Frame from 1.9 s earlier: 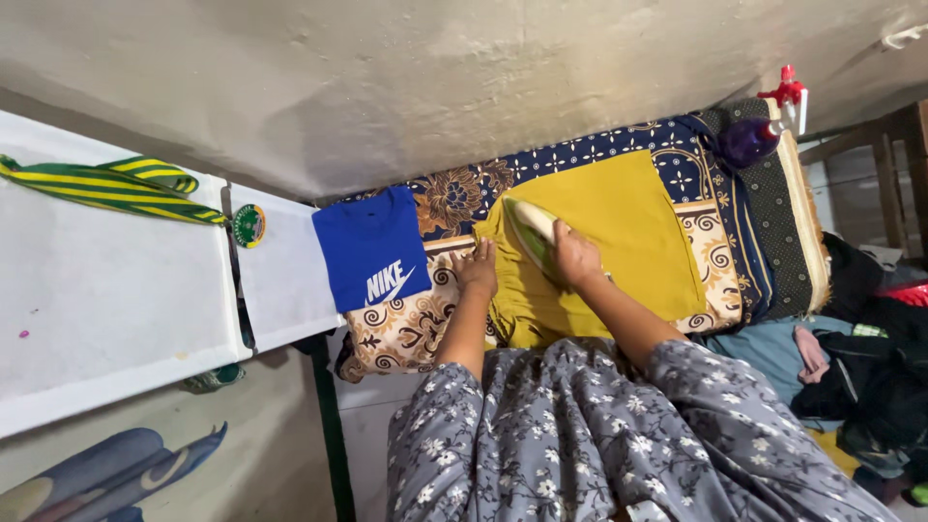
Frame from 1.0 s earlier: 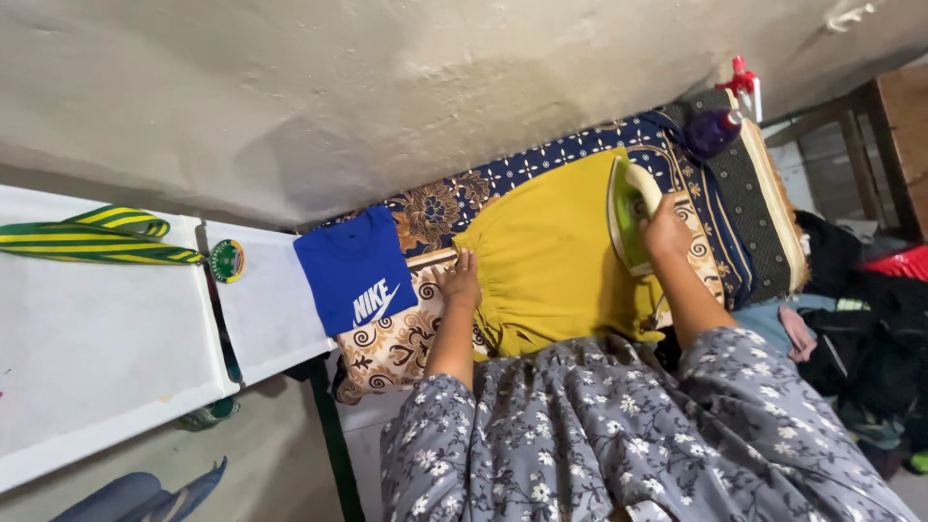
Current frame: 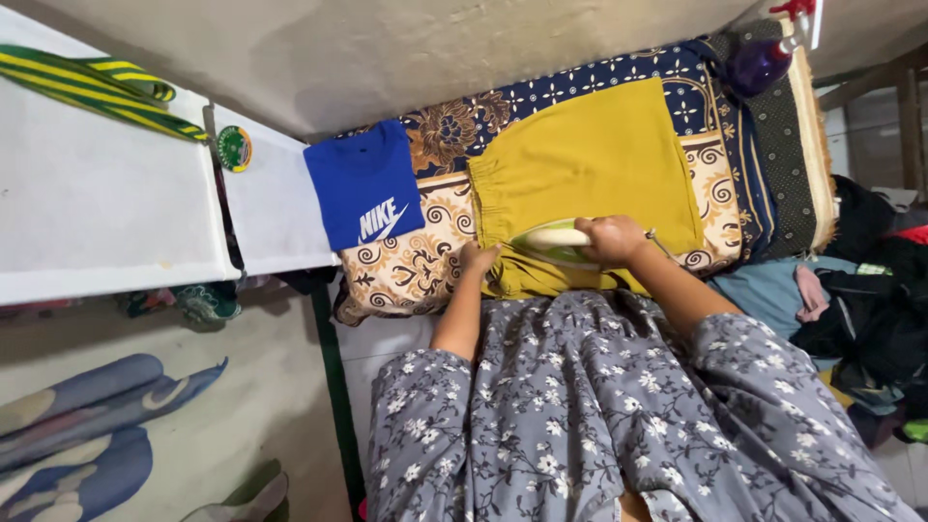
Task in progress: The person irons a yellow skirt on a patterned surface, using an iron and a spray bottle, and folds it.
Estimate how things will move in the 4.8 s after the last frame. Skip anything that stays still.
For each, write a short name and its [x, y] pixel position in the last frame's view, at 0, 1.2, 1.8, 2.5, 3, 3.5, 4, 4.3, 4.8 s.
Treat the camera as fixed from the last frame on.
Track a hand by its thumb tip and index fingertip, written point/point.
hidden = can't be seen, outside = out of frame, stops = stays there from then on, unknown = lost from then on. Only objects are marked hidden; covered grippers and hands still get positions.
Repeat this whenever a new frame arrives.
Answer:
green and cream iron: [563, 244] [565, 240] [596, 229] [607, 213] [624, 182] [669, 196] [671, 201] [678, 184] [691, 190]
left hand: [502, 243]/[496, 242] [493, 241]/[489, 243] [494, 229]/[492, 228] [483, 209]/[478, 207] [479, 206]/[475, 210] [484, 203]/[480, 208] [491, 224]/[484, 222] [498, 234]/[487, 232] [496, 233]/[480, 195]
right hand: [590, 244]/[589, 229] [592, 244]/[589, 231] [614, 231]/[611, 217] [632, 211]/[627, 199] [639, 190]/[650, 177] [673, 186]/[702, 193] [678, 183]/[706, 191] [687, 172]/[715, 181] [698, 182]/[727, 190]

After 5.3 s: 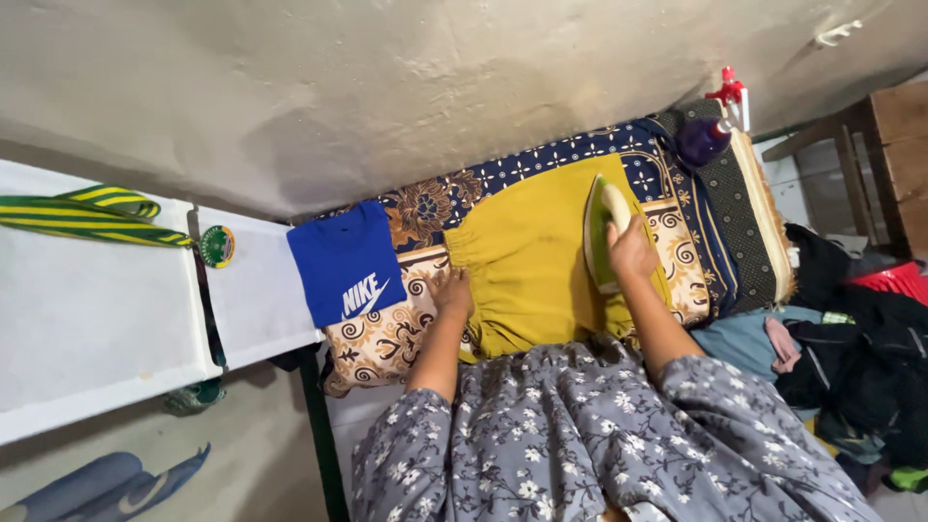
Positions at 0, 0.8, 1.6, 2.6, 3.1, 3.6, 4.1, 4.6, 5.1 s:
green and cream iron: [609, 231] [586, 211] [549, 235] [508, 252] [494, 261] [515, 246] [593, 206] [640, 261] [632, 266]
left hand: [461, 298]/[462, 267] [462, 301]/[466, 267] [462, 299]/[466, 267] [460, 300]/[465, 270] [465, 300]/[466, 268] [465, 301]/[467, 266] [463, 303]/[465, 264] [472, 303]/[465, 265] [484, 302]/[468, 297]
right hand: [612, 225]/[634, 225] [585, 209]/[604, 200] [549, 235]/[566, 225] [509, 254]/[522, 240] [498, 265]/[508, 249] [521, 245]/[534, 233] [596, 202]/[615, 193] [647, 254]/[672, 246] [648, 273]/[656, 249]

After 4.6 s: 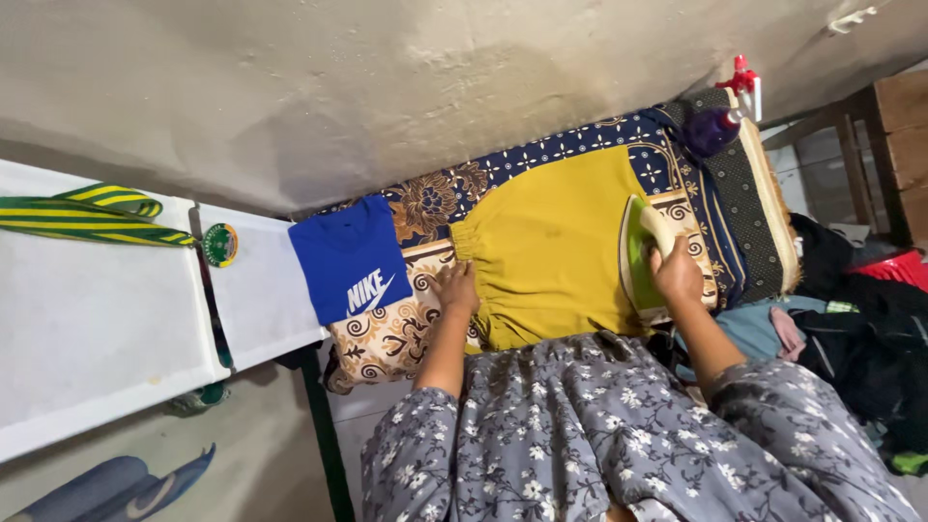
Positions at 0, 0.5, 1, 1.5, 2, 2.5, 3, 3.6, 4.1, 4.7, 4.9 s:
green and cream iron: [645, 254] [634, 260] [545, 300] [542, 300] [622, 283] [608, 282] [579, 288] [710, 245] [711, 254] stops
yellow skirt: [551, 251] [551, 251] [551, 251] [551, 251] [551, 251] [551, 251] [551, 251] [560, 251] [572, 252] [552, 242] [540, 231]
left hand: [475, 297]/[468, 258] [487, 296]/[470, 290] [475, 302]/[474, 306] [478, 297]/[474, 298] [469, 288]/[467, 289] [467, 289]/[464, 291] [467, 286]/[461, 291] [483, 286]/[483, 287] [496, 283]/[500, 273] [442, 228]/[435, 217] [437, 213]/[417, 208]
right hand: [653, 246]/[678, 238] [654, 265]/[662, 241] [576, 301]/[568, 287] [570, 300]/[561, 287] [640, 273]/[638, 274] [624, 279]/[618, 271] [594, 291]/[595, 277] [711, 243]/[741, 233] [616, 285]/[620, 303] [659, 157]/[670, 136] [620, 161]/[637, 139]

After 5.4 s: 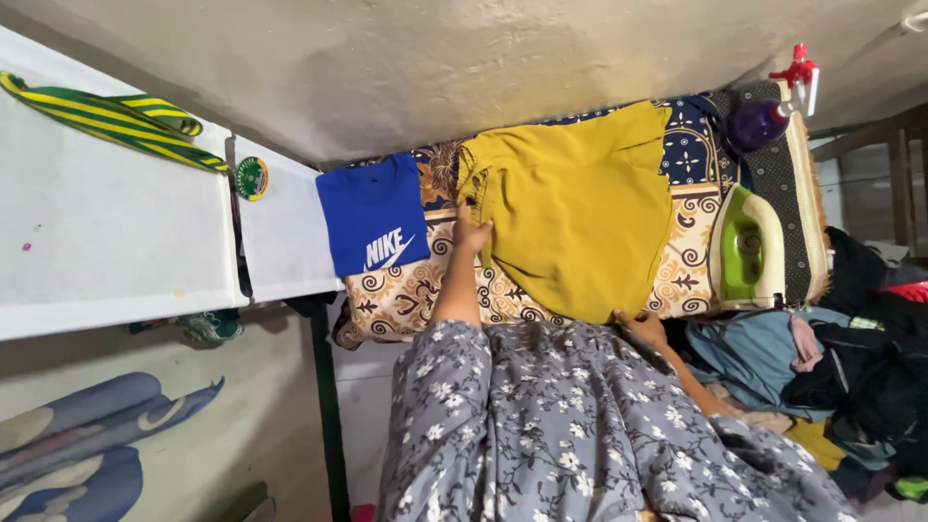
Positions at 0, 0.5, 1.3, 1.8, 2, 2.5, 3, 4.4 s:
green and cream iron: [748, 249] [748, 249] [748, 249] [748, 249] [748, 249] [745, 234] [646, 250] [608, 208]
yellow skirt: [571, 210] [573, 184] [614, 134] [588, 204] [585, 207] [588, 211] [578, 210] [578, 210]
left hand: [493, 217]/[464, 197] [482, 188]/[489, 189] [468, 175]/[457, 153] [507, 264]/[485, 247] [510, 263]/[486, 246] [497, 248]/[494, 249] [494, 238]/[495, 240] [488, 240]/[491, 239]
right hand: [609, 308]/[622, 320] [662, 252]/[653, 260] [747, 167]/[755, 149] [696, 260]/[712, 245] [698, 265]/[716, 253] [745, 242]/[773, 229] [655, 266]/[672, 257] [615, 218]/[633, 209]

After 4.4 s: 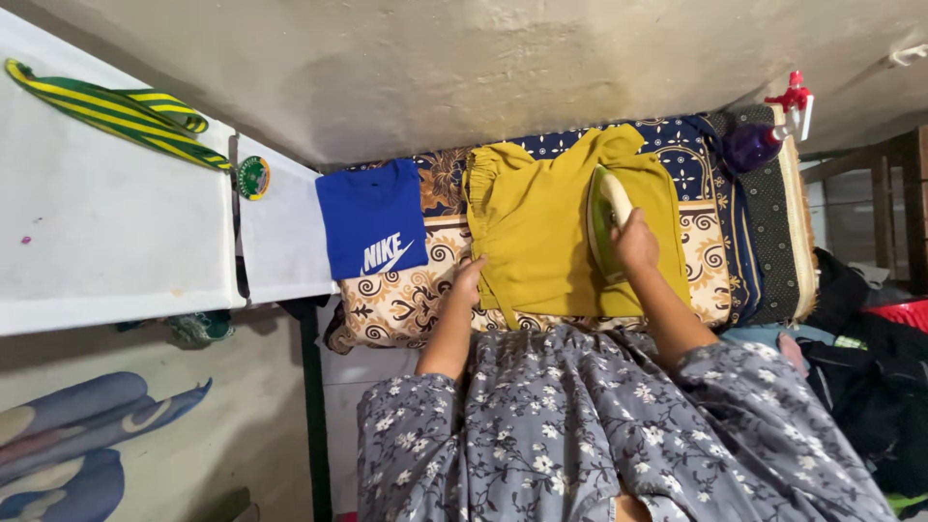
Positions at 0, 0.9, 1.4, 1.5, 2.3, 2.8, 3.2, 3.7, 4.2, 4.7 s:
green and cream iron: [609, 222] [560, 246] [533, 261] [534, 268] [614, 292] [617, 295] [566, 296] [676, 277] [653, 245] [644, 205]
left hand: [488, 248]/[491, 247] [504, 282]/[497, 280] [500, 285]/[498, 294] [499, 285]/[497, 295] [498, 282]/[495, 289] [497, 285]/[494, 288] [501, 279]/[498, 283] [500, 277]/[495, 281] [497, 268]/[497, 275] [495, 271]/[497, 274]
right hand: [614, 232]/[632, 224] [573, 253]/[585, 238] [547, 267]/[557, 254] [549, 274]/[558, 259] [631, 297]/[635, 282] [638, 301]/[634, 285] [587, 303]/[583, 289] [693, 286]/[710, 273] [658, 247]/[682, 254] [644, 199]/[667, 204]

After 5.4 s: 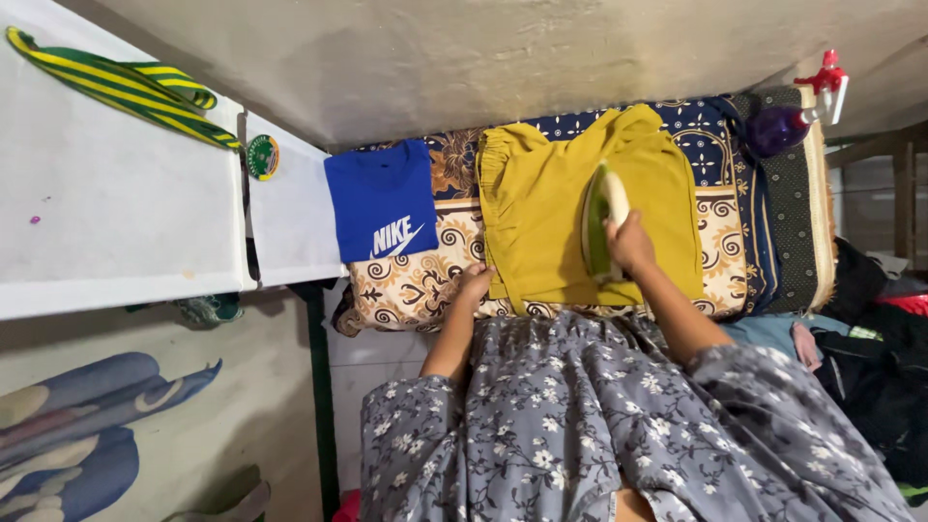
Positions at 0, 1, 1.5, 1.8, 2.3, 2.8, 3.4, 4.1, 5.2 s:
green and cream iron: [605, 220] [578, 242] [566, 253] [549, 246] [592, 278] [626, 283] [641, 275] [647, 204] [601, 216]
left hand: [498, 261]/[499, 261] [499, 265]/[501, 264] [507, 274]/[502, 271] [503, 281]/[499, 288] [502, 278]/[498, 285] [501, 278]/[496, 284] [502, 273]/[500, 279] [494, 264]/[496, 266] [494, 268]/[493, 270]
right hand: [607, 221]/[627, 221] [581, 247]/[599, 236] [575, 257]/[587, 240] [562, 252]/[572, 238] [609, 290]/[610, 275] [646, 299]/[646, 285] [656, 291]/[666, 275] [650, 198]/[668, 205] [602, 207]/[621, 213]

